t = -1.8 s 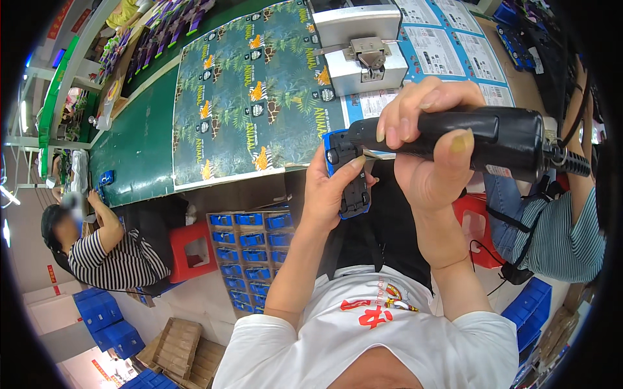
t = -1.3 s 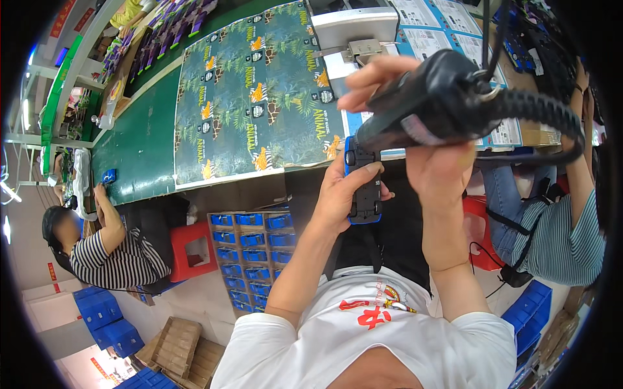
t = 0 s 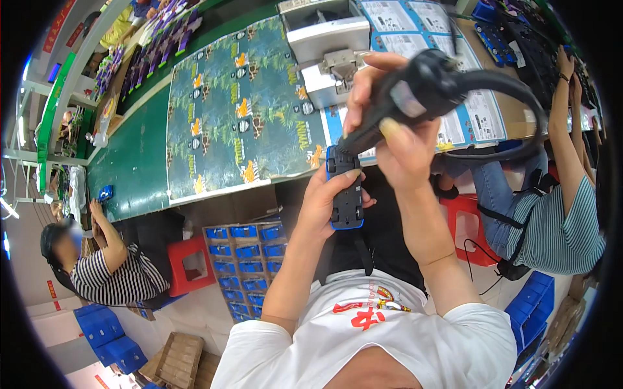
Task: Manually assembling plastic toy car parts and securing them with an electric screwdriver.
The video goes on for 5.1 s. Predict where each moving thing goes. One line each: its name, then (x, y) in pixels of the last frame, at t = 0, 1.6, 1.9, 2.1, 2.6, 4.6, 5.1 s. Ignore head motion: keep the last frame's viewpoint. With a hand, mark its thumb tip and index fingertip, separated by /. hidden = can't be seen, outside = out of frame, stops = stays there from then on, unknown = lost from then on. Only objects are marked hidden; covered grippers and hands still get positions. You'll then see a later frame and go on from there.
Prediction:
black electric screwdriver: (399, 102) (402, 96) outside (432, 12) (300, 134) (396, 1) (389, 8)
blue toy car body: (345, 187) (339, 176) (313, 157) (291, 143) (292, 137) (295, 141) (293, 143)
black toy car chassis plate: (347, 188) (343, 176) (315, 158) (293, 144) (294, 137) (298, 145) (294, 143)
left hand: (352, 174)/(355, 168) (353, 163)/(344, 148) (317, 155)/(315, 137) (300, 139)/(293, 115) (301, 131)/(294, 115) (278, 125)/(297, 111) (251, 129)/(293, 111)
right hand: (379, 118)/(362, 64) (537, 110)/(486, 64) outside outside (398, 124)/(371, 104) outside (407, 75)/(412, 58)

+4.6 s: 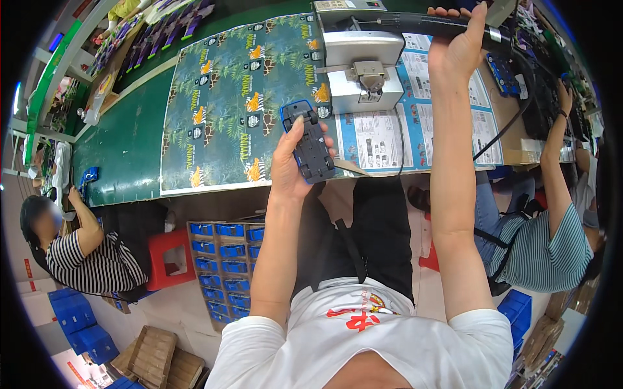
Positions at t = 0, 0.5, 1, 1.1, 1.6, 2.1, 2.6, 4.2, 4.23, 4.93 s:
blue toy car body: (308, 141) (306, 143) (308, 152) (308, 150) (311, 145) (310, 137) (320, 150) (325, 153) (325, 154) (314, 158)
black toy car chassis plate: (311, 145) (308, 143) (317, 154) (318, 153) (324, 148) (328, 141) (331, 145) (368, 153) (370, 151) (386, 133)
left hand: (294, 122)/(313, 110) (264, 121)/(311, 109) (273, 153)/(315, 136) (274, 151)/(317, 135) (280, 147)/(320, 135) (284, 139)/(326, 132) (286, 137)/(323, 122) (285, 128)/(329, 126) (284, 128)/(328, 127) (307, 141)/(319, 135)
right hand: (489, 5)/(471, 12) (436, 95)/(441, 79) (298, 163)/(323, 126) (300, 160)/(324, 129) (311, 153)/(332, 132) (315, 148)/(339, 140) (307, 139)/(328, 110) (335, 90)/(366, 100) (346, 84)/(375, 98) (415, 89)/(421, 98)

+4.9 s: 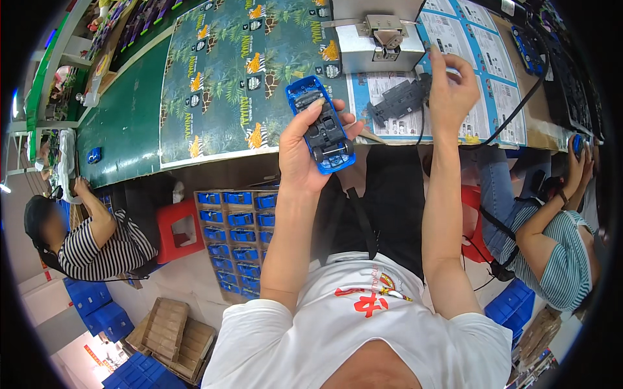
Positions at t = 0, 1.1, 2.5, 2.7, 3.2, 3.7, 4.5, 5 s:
blue toy car body: (320, 124) (295, 86) (286, 85) stops
axle with two black wheels: (333, 151) (378, 125) (341, 181) (346, 191) (352, 190) (356, 187) (357, 188) (362, 188)
left hand: (312, 106)/(326, 100) (300, 68)/(282, 57) (349, 209)/(341, 195) (353, 217)/(346, 204) (358, 215)/(351, 203) (361, 211)/(363, 201) (358, 212)/(364, 206) (361, 207)/(359, 196)
right hand: (434, 52)/(440, 63) (391, 122)/(396, 111) (352, 184)/(349, 160) (353, 188)/(346, 167) (359, 191)/(353, 171) (358, 189)/(354, 172) (358, 186)/(357, 176) (368, 180)/(359, 167)

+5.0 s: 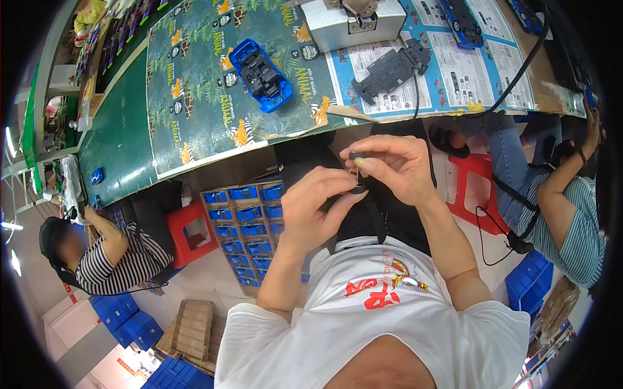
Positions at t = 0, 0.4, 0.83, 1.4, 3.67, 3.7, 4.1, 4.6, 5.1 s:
blue toy car body: (260, 75) (260, 75) (260, 75) (260, 75) (316, 183) (320, 187) (327, 189) (329, 188) (339, 189)
axle with two black wheels: (357, 173) (353, 175) (353, 181) (352, 173) (378, 143) (379, 146) (370, 157) (363, 154) (341, 169)
left hand: (359, 194)/(354, 183) (360, 197)/(354, 184) (358, 205)/(354, 193) (357, 191)/(350, 167) (327, 168)/(324, 155) (331, 171)/(328, 159) (338, 177)/(335, 160) (341, 177)/(339, 157) (350, 184)/(343, 161)
right hand: (362, 164)/(351, 151) (355, 165)/(347, 151) (352, 171)/(345, 160) (350, 156)/(346, 155) (383, 149)/(381, 132) (383, 152)/(382, 133) (375, 167)/(377, 147) (368, 164)/(373, 144) (350, 179)/(354, 162)

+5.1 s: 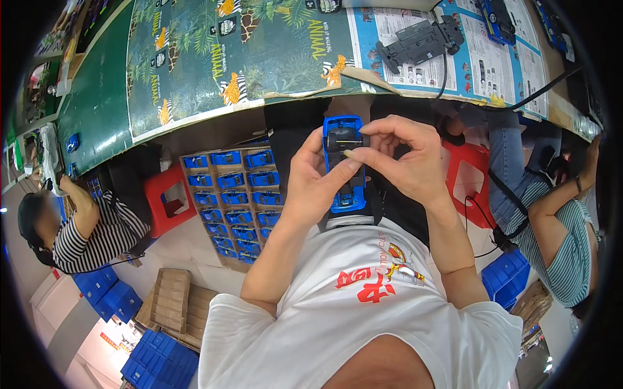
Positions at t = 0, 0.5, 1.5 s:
blue toy car body: (345, 164) (343, 163) (332, 152)
axle with two black wheels: (349, 141) (344, 141) (326, 128)
left hand: (356, 160)/(349, 132) (355, 159)/(348, 132) (339, 143)/(337, 121)
right hand: (358, 154)/(364, 135) (365, 156)/(365, 133) (377, 147)/(377, 132)

